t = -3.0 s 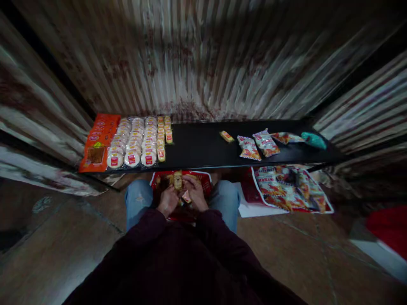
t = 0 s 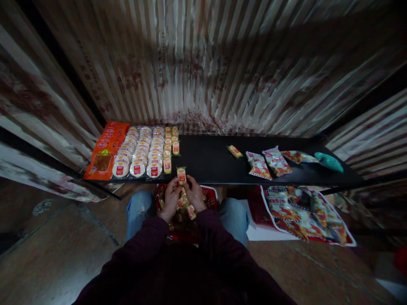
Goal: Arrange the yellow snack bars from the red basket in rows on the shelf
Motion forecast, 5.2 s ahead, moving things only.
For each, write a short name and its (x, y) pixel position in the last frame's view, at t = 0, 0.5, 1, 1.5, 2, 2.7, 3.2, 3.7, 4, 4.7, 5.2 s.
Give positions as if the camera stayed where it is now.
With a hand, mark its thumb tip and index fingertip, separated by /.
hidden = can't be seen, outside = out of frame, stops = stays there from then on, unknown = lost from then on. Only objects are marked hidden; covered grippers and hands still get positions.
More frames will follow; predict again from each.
yellow snack bar with red label: (182, 176) (182, 170) (181, 165) (181, 160) (178, 155) stops
left hand: (181, 189)/(180, 180) (179, 182)/(179, 174) (179, 178)/(181, 169) (180, 169)/(181, 164) (180, 163)/(180, 159) (181, 162)/(180, 158) (182, 163)/(178, 158) (183, 164)/(181, 159) (184, 172)/(184, 167) (184, 197)/(186, 189) (179, 208)/(181, 201)
right hand: (185, 182)/(185, 175) (185, 176)/(183, 171) (184, 172)/(183, 166) (183, 167)/(183, 161) (181, 162)/(180, 156) (180, 160)/(179, 155) (179, 160)/(179, 152) (181, 161)/(181, 153) (184, 169)/(183, 160) (184, 190)/(179, 179) (184, 205)/(178, 193)

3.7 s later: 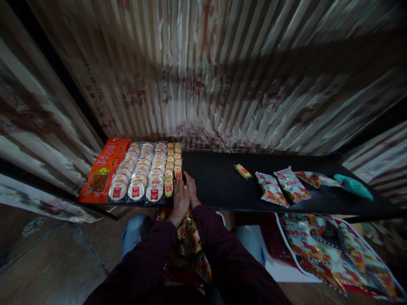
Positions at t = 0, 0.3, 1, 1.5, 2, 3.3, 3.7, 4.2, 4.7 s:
yellow snack bar with red label: hidden hidden hidden hidden (179, 233) (183, 232) (184, 233) (187, 230) (187, 228)
left hand: (185, 187)/(183, 180) (186, 196)/(186, 189) (186, 228)/(188, 217) (180, 240)/(182, 230) (179, 258)/(182, 247) (180, 241)/(176, 231) (181, 242)/(178, 237) (183, 241)/(180, 236) (185, 237)/(182, 231)
right hand: (183, 182)/(183, 173) (187, 191)/(185, 180) (186, 217)/(181, 203) (186, 235)/(179, 220) (186, 248)/(182, 232) (188, 233)/(187, 222) (188, 231)/(190, 220) stops

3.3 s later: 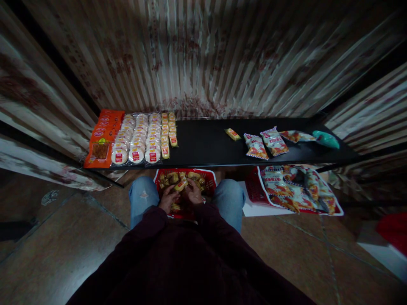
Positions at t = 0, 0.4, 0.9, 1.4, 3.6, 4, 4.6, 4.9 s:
yellow snack bar with red label: (181, 186) (182, 185) (184, 182) (184, 181) (182, 181) (182, 180) (182, 174) (181, 169)
left hand: (179, 191)/(175, 186) (180, 191)/(177, 188) (181, 188)/(179, 186) (183, 187)/(180, 184) (180, 187)/(180, 183) (182, 189)/(180, 182) (181, 183)/(179, 177) (179, 177)/(178, 171)

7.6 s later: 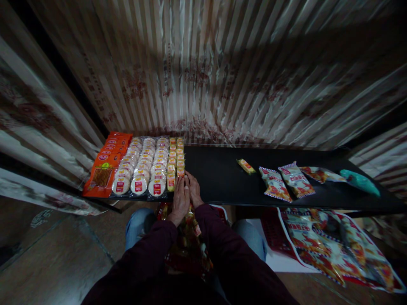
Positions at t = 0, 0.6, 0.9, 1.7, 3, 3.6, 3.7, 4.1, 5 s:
left hand: (186, 187)/(186, 178) (186, 188)/(185, 177) (187, 192)/(187, 180) (159, 184)/(157, 173) (113, 166)/(108, 160) (110, 164)/(103, 159) (110, 164)/(103, 159) (110, 165)/(103, 159) (110, 162)/(102, 158)
right hand: (186, 177)/(184, 173) (185, 175)/(184, 170) (188, 178)/(189, 172) (162, 181)/(160, 171) (117, 164)/(117, 155) (119, 153)/(120, 144) (122, 152)/(123, 143) (122, 152)/(121, 145) (122, 148)/(121, 142)

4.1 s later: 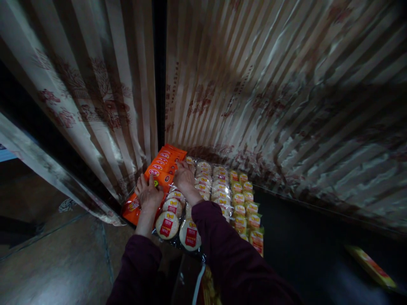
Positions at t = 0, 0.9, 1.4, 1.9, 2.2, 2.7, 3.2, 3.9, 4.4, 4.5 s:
left hand: (157, 185)/(151, 174) (159, 181)/(151, 173) (160, 180)/(157, 172) (158, 179)/(154, 173) (159, 180)/(154, 173) (159, 180)/(151, 172) (158, 180)/(151, 172) (156, 189)/(153, 178) (174, 212)/(167, 195) (178, 213)/(171, 197)
right hand: (175, 174)/(174, 164) (176, 168)/(175, 160) (179, 164)/(178, 158) (181, 156)/(179, 156) (182, 155)/(180, 155) (173, 157)/(171, 153) (168, 164)/(166, 160) (168, 197)/(167, 182) (191, 243)/(190, 220) (191, 240)/(191, 219)

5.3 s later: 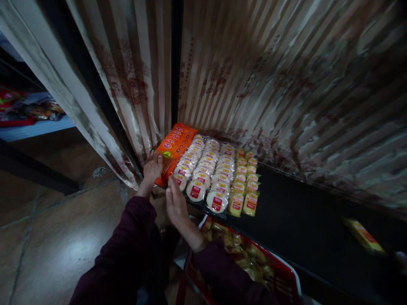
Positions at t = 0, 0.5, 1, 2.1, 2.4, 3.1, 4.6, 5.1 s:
left hand: (160, 157)/(159, 152) (162, 161)/(161, 156) (167, 155)/(168, 152) (196, 184)/(193, 171) (198, 183)/(194, 169) (193, 184)/(191, 172) (198, 184)/(194, 170) (199, 183)/(196, 169)
right hand: (170, 189)/(171, 175) (159, 188)/(163, 171) (165, 177)/(172, 162) (208, 209)/(209, 190) (206, 201)/(208, 185) (199, 195)/(202, 182) (204, 193)/(208, 180) (206, 191)/(210, 178)

